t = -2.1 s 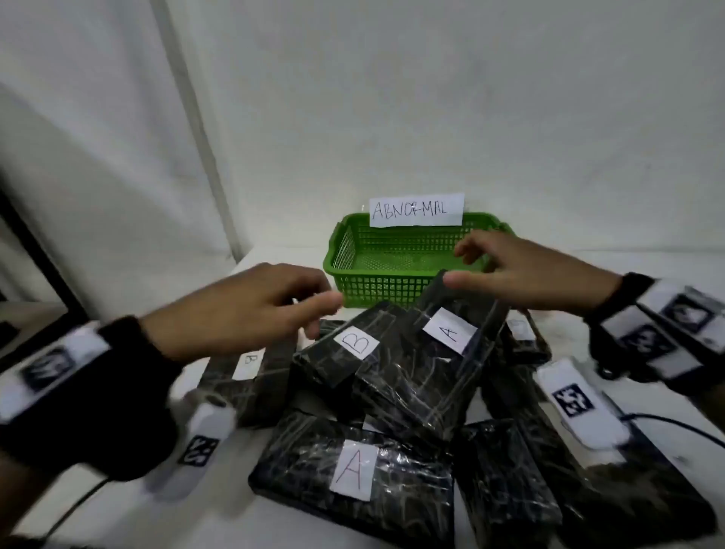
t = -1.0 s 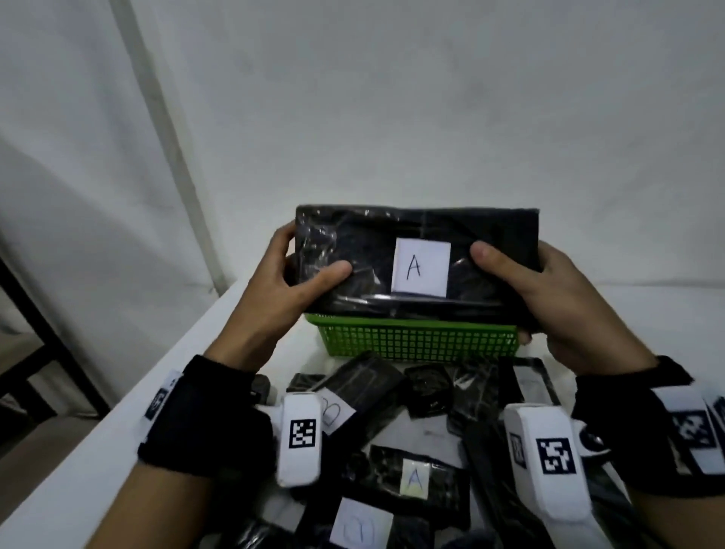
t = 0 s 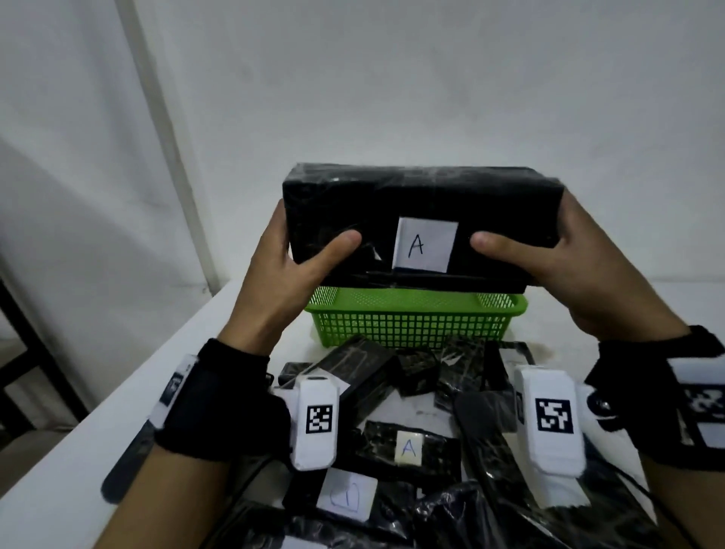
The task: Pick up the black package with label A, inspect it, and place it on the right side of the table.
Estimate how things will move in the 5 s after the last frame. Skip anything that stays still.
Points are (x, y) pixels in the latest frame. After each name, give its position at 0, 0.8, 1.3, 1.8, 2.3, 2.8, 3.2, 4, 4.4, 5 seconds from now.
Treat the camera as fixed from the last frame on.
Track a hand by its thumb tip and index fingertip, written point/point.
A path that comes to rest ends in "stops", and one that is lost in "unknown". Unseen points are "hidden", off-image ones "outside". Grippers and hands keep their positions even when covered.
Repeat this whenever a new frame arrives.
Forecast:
long black wrapped box labeled A: (423, 229) (432, 221) (421, 242) (425, 231) (424, 242) (425, 225) (425, 197) (391, 240) (428, 213) (444, 211)
left hand: (356, 232)/(329, 194) (344, 217)/(345, 200) (346, 241)/(335, 211) (334, 202)/(335, 212) (339, 225)/(335, 198) (332, 239)/(322, 190) (322, 216)/(372, 202) (356, 209)/(409, 231) (397, 286)/(406, 235) (408, 291)/(402, 225)
right hand: (475, 237)/(499, 183) (506, 195)/(527, 201) (478, 233)/(488, 214) (484, 246)/(510, 164) (491, 224)/(509, 201) (496, 221)/(490, 192) (511, 201)/(498, 192) (389, 293)/(409, 191) (436, 228)/(463, 186) (433, 243)/(456, 181)

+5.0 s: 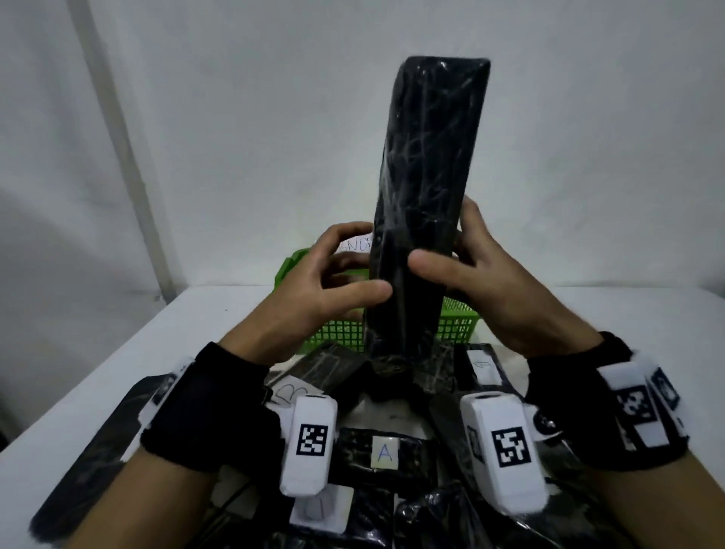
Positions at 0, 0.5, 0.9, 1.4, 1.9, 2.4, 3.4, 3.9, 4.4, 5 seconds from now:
long black wrapped box labeled A: (426, 209) (454, 220) (460, 203) (414, 205) (432, 213) (369, 227) (460, 223) (573, 222) (557, 260) (535, 260)
left hand: (387, 291)/(378, 226) (372, 316)/(381, 214) (357, 207)/(372, 231) (386, 294)/(382, 235) (370, 226)/(370, 201) (316, 201)/(368, 208) (345, 200)/(373, 215) (482, 214)/(489, 230) (508, 272)/(496, 271) (512, 262)/(496, 251)
right hand: (414, 242)/(430, 185) (509, 199)/(446, 202) (443, 228)/(467, 166) (440, 207)/(459, 179) (406, 275)/(456, 163) (413, 314)/(424, 178) (482, 255)/(535, 197) (566, 273)/(584, 222) (544, 303)/(551, 270) (525, 304)/(528, 275)

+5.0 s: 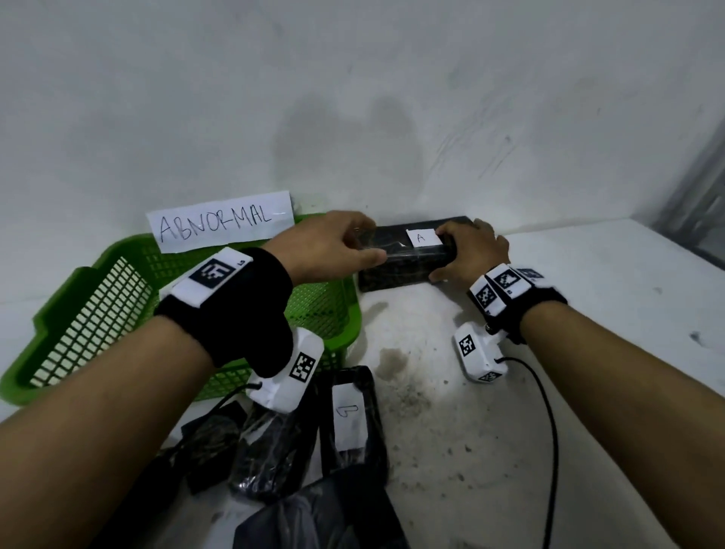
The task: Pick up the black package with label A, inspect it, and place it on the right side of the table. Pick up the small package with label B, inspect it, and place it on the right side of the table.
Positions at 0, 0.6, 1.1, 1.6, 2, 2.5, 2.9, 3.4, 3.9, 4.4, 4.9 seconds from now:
long black wrapped box labeled A: (413, 252) outside stops
small black wrapped package labeled B: (351, 420) (351, 420) (351, 420) (367, 428) (168, 365) (115, 396) (69, 383) (35, 423) (82, 393) outside outside
left hand: (388, 250)/(377, 226) (338, 349)/(337, 344) (261, 465)/(263, 453) (277, 448)/(269, 349) (120, 375)/(138, 316) (82, 397)/(94, 340) (63, 405)/(8, 350) (15, 397)/(25, 351) (19, 393)/(19, 326) outside outside
right hand: (430, 279)/(437, 236) (337, 477)/(354, 422) (342, 438)/(369, 367) (383, 405)/(353, 376) (198, 325)/(191, 271) (133, 404)/(151, 314) (91, 414)/(149, 320) (15, 435)/(141, 298) (99, 384)/(116, 308) outside/(98, 333) (7, 472)/(37, 350)

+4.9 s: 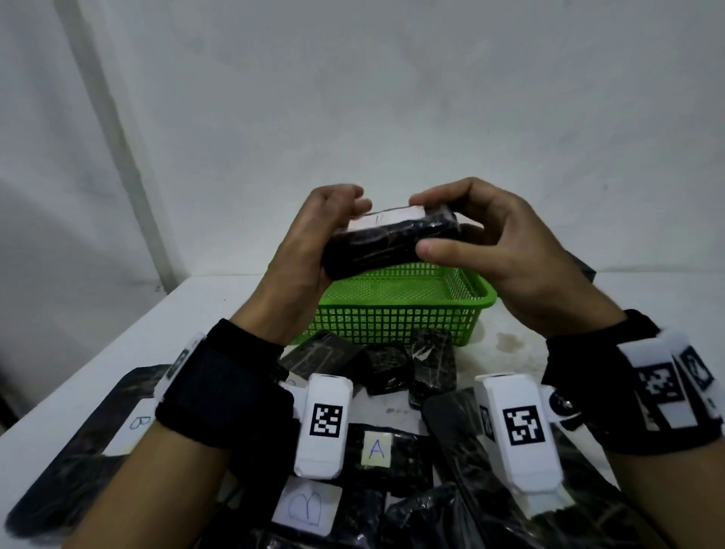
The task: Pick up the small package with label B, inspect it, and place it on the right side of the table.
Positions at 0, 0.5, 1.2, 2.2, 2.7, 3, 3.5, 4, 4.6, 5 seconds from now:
small black wrapped package labeled B: (391, 241) (400, 256) (424, 242) (427, 236) (438, 219) (407, 232) (424, 245) (411, 235) (422, 220) (504, 223)
left hand: (351, 194)/(364, 197) (374, 244)/(375, 231) (387, 211)/(419, 199) (418, 273)/(414, 226) (390, 229)/(388, 205) (387, 222)/(411, 230) (417, 282)/(413, 230) (396, 279)/(395, 211) (417, 243)/(406, 206) (501, 237)/(489, 233)
right hand: (413, 249)/(421, 206) (415, 246)/(425, 215) (398, 271)/(416, 195) (427, 204)/(439, 176) (428, 207)/(410, 198) (386, 279)/(383, 174) (414, 242)/(424, 179) (430, 212)/(415, 203) (430, 265)/(436, 177) (512, 255)/(539, 199)

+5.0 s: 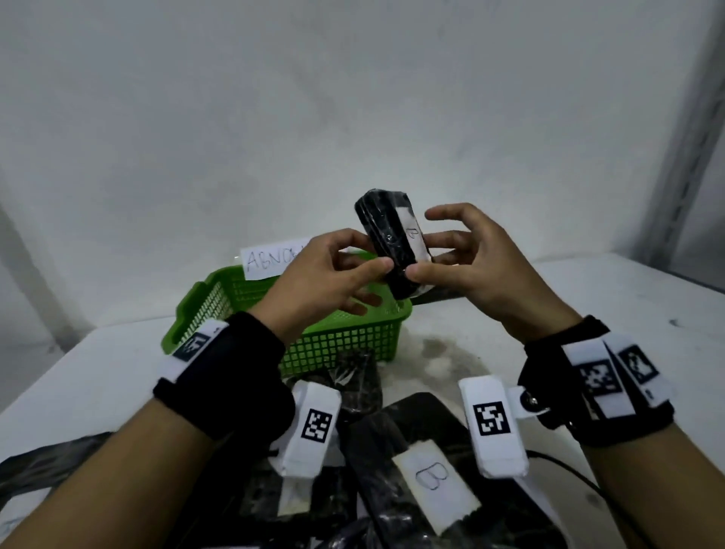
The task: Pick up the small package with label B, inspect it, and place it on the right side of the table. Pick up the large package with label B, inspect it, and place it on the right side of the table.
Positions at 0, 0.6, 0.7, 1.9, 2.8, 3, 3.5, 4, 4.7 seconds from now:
small black wrapped package labeled B: (394, 243) (516, 309) (513, 308) hidden hidden hidden hidden hidden hidden
large flat black package with green B label: (34, 492) hidden hidden hidden outside outside (198, 229) (269, 231) (279, 259)
left hand: (392, 258)/(384, 254) (494, 294)/(499, 301) (496, 286)/(498, 297) (151, 355)/(162, 367) outside outside (155, 258)/(136, 211) (226, 257)/(216, 209) (221, 251)/(226, 220)
right hand: (405, 274)/(425, 217) (514, 315)/(520, 294) (511, 312)/(515, 295) (170, 356)/(196, 346) (8, 457)/(68, 410) (42, 362)/(94, 350) (276, 217)/(281, 220) (342, 233)/(330, 214) (324, 260)/(334, 221)

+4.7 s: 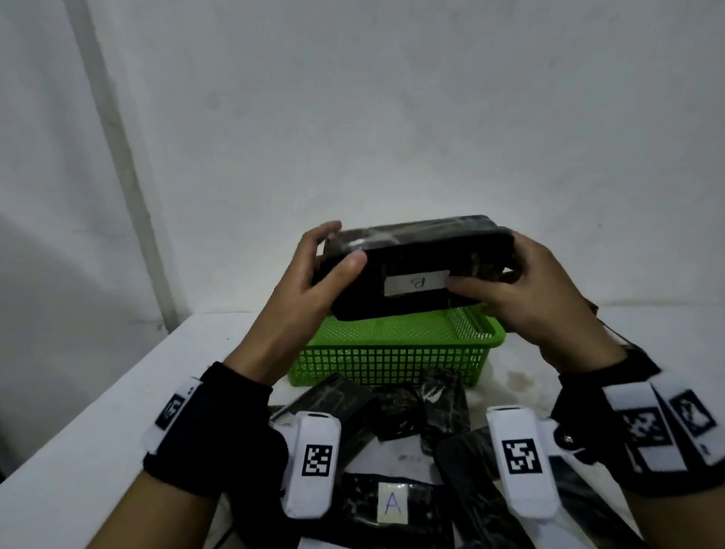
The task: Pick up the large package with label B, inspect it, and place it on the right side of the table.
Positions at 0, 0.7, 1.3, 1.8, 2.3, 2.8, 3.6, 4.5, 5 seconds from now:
large flat black package with green B label: (415, 268) (411, 269) (411, 259) (418, 258) (407, 253) (404, 257) (415, 286) (438, 270) (432, 267)
left hand: (360, 255)/(356, 228) (344, 240)/(363, 253) (366, 269)/(327, 222) (369, 261)/(356, 254) (359, 276)/(332, 229) (363, 277)/(338, 232) (340, 226)/(373, 248) (375, 250)/(393, 235) (356, 249)/(399, 248)
right hand: (443, 274)/(455, 238) (442, 263)/(457, 249) (447, 263)/(457, 238) (463, 245)/(469, 242) (458, 235)/(475, 213) (446, 260)/(444, 248) (480, 241)/(462, 260) (407, 297)/(479, 180) (421, 297)/(432, 226)

